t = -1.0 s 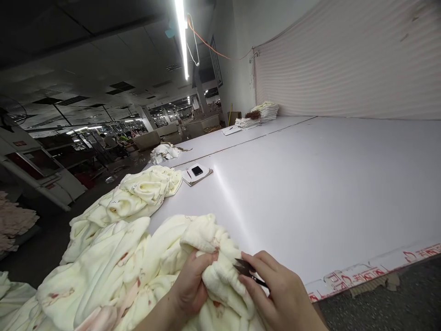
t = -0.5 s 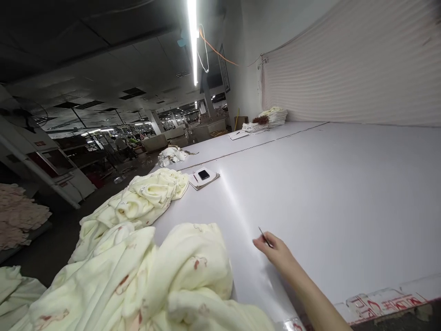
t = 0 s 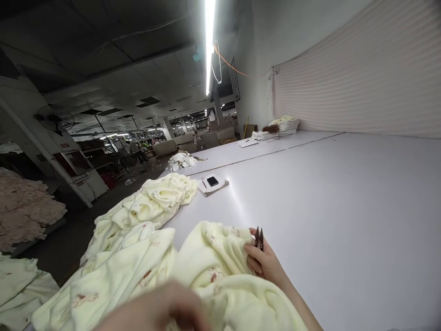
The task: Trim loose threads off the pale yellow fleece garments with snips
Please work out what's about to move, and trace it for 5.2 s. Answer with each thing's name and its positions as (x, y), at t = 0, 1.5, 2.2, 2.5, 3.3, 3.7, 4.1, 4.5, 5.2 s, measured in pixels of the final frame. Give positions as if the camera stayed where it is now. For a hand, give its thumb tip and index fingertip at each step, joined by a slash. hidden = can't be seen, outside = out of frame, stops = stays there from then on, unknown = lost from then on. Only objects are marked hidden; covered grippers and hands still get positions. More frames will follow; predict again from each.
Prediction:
black thread snips: (259, 241) (251, 274) (243, 271) (240, 276) (252, 262) (247, 275) (244, 282) (269, 271) (256, 315)
bundle of pale yellow fleece garments: (203, 276) (205, 294) (212, 293) (209, 294) (215, 295) (215, 296) (215, 298) (216, 297) (214, 305)
left hand: (200, 260)/(206, 267) (220, 266)/(225, 268) (223, 275)/(231, 265) (220, 281)/(233, 275) (224, 275)/(231, 283) (221, 287)/(234, 268) (224, 294)/(238, 274) (220, 313)/(224, 313) (223, 276)/(217, 274)
right hand: (242, 248)/(243, 239) (247, 280)/(239, 266) (245, 277)/(233, 264) (247, 282)/(233, 264) (254, 266)/(248, 259) (250, 280)/(241, 268) (250, 289)/(240, 271) (260, 266)/(256, 257) (240, 307)/(241, 311)

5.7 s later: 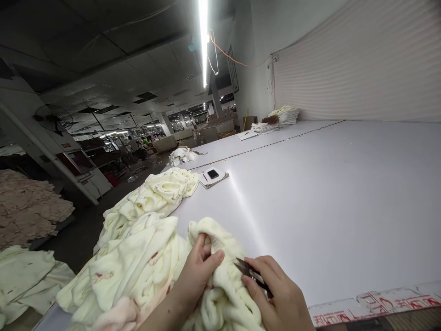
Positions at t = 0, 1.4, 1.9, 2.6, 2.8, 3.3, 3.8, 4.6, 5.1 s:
black thread snips: (252, 275) (234, 238) (228, 254) (263, 224) (257, 235) (242, 253) (239, 241) (244, 230) (243, 243)
bundle of pale yellow fleece garments: (214, 280) (191, 287) (199, 278) (218, 264) (216, 266) (209, 265) (209, 264) (210, 268) (210, 268)
right hand: (251, 275)/(245, 263) (221, 245)/(213, 241) (221, 256)/(212, 247) (252, 223)/(253, 234) (245, 231)/(253, 246) (242, 253)/(237, 252) (235, 242)/(227, 238) (245, 231)/(242, 230) (238, 243)/(233, 243)

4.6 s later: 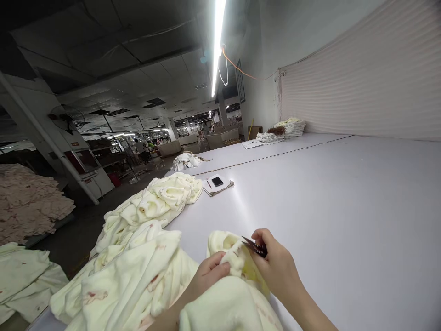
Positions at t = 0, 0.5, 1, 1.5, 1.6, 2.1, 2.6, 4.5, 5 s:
black thread snips: (256, 247) (255, 263) (255, 265) (245, 266) (258, 259) (268, 249) (253, 296) hidden hidden
bundle of pale yellow fleece garments: (217, 290) (218, 291) (218, 292) (219, 293) (222, 291) (220, 279) (207, 303) hidden (423, 204)
left hand: (234, 263)/(238, 267) (232, 262)/(241, 260) (235, 264)/(243, 262) (238, 271)/(243, 277) (231, 271)/(234, 273) (214, 260)/(219, 256) (235, 260)/(236, 264) unknown
right hand: (256, 249)/(253, 248) (250, 263)/(244, 263) (250, 264)/(246, 266) (243, 264)/(238, 262) (246, 254)/(246, 266) (256, 247)/(256, 249) (241, 290)/(245, 299) unknown

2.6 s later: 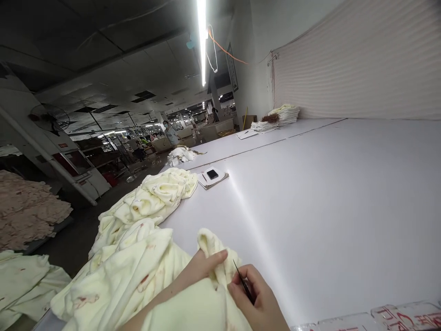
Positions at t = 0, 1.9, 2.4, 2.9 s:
black thread snips: (244, 283) hidden hidden (242, 199)
bundle of pale yellow fleece garments: (200, 294) hidden (404, 183) hidden

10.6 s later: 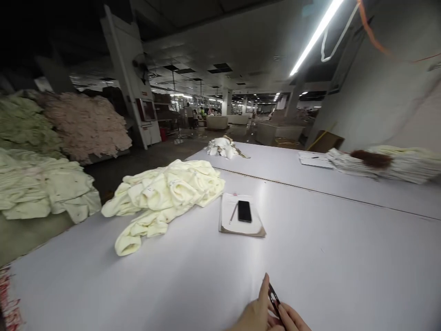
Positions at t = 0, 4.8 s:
bundle of pale yellow fleece garments: (165, 193) (187, 309)
left hand: outside/(265, 273) (122, 258)/(124, 256)

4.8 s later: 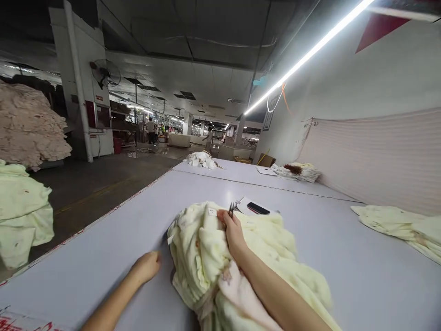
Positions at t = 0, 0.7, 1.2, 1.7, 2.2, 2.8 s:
black thread snips: (231, 212) (296, 238) outside outside outside outside
bundle of pale yellow fleece garments: (241, 267) (242, 277) (275, 298) (281, 295) (285, 288) (284, 284)
left hand: (171, 244)/(169, 244) (216, 243)/(215, 227) (239, 236)/(240, 229) outside outside outside
right hand: (223, 211)/(218, 213) (291, 237)/(279, 231) outside outside outside outside

